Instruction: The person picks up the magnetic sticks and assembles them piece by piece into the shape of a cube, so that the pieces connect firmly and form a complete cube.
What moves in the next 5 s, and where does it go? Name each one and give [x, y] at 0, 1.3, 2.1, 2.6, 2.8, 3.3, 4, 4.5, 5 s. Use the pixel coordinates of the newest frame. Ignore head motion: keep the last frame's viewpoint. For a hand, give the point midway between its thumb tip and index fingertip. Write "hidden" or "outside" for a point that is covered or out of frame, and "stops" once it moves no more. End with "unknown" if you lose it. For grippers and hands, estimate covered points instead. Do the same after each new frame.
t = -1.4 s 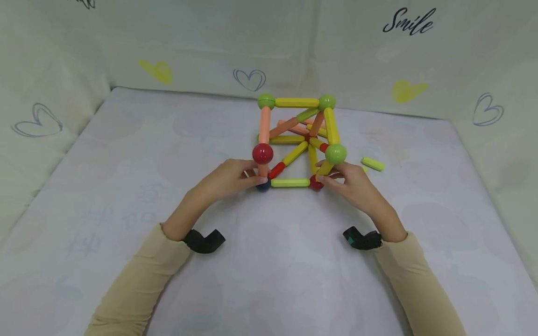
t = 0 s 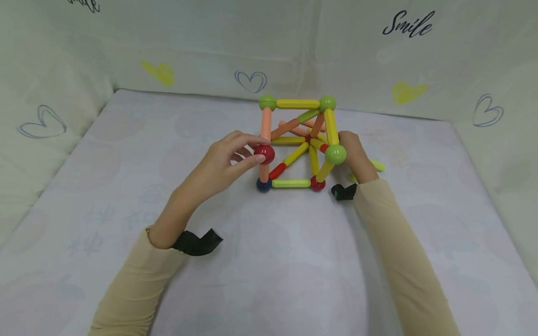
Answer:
long yellow magnetic stick: [322, 134] [311, 138] [299, 154] [297, 161] stops
long orange magnetic stick: [295, 130] [295, 130] [295, 130] [295, 130] [295, 130] [295, 130] [295, 130] [295, 136] [307, 136]
right hand: [335, 146] [323, 148] [311, 157] [339, 126] [330, 133] [315, 134] [305, 133] [296, 137] [301, 131]

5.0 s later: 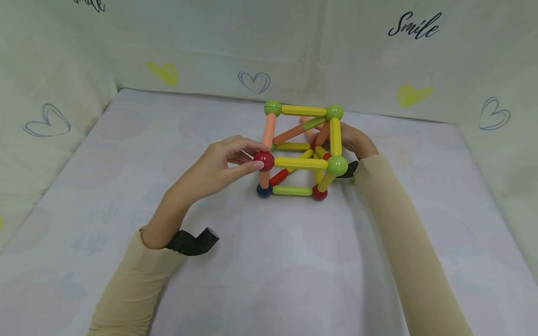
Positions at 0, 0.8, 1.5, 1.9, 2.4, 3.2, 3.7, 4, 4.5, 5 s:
long orange magnetic stick: [312, 136] [324, 143] [350, 158] [297, 200] [285, 196] [287, 191] stops
left hand: [261, 161] [263, 161] [263, 161] [264, 161] [264, 162] [261, 185] [271, 191] stops

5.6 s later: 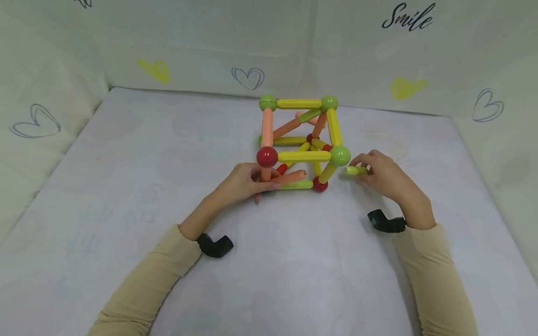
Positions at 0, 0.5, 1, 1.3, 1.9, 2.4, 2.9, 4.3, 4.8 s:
short lime green magnetic stick: [356, 170] [376, 149] [337, 178] [321, 179] [317, 180] [332, 176] [327, 173] [318, 167] [316, 166]
right hand: [353, 173] [375, 157] [335, 184] [318, 182] [317, 183] [330, 178] [321, 179] [304, 176] [335, 184]

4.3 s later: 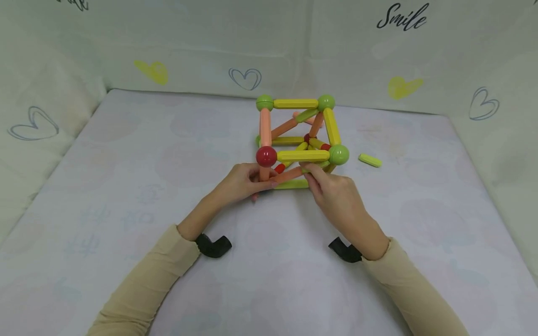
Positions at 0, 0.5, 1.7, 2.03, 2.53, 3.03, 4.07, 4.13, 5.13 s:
long orange magnetic stick: [309, 121] [309, 121] [309, 121] [309, 121] [310, 118] [316, 123] [316, 122] [306, 125] [293, 128]
left hand: [274, 183] [273, 182] [254, 158] [262, 152] [265, 154] [265, 154] [265, 153] [265, 153] [273, 146]
right hand: [301, 175] [333, 183] [334, 159] [323, 134] [303, 122] [325, 126] [334, 109] [324, 112] [358, 117]

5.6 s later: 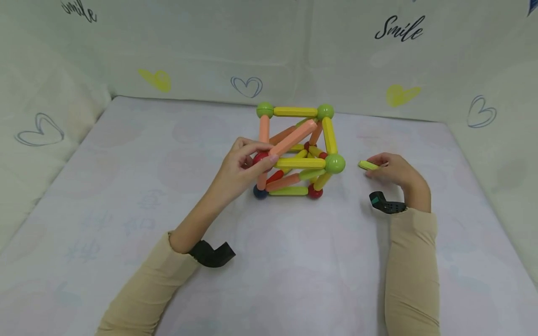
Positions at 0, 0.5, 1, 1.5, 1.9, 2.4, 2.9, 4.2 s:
short lime green magnetic stick: [368, 165] [372, 152] [369, 123] [336, 118] [334, 117] [333, 117] [332, 113] [310, 124]
right hand: [367, 166] [370, 154] [371, 117] [348, 108] [342, 109] [334, 120] [341, 103] [319, 116]

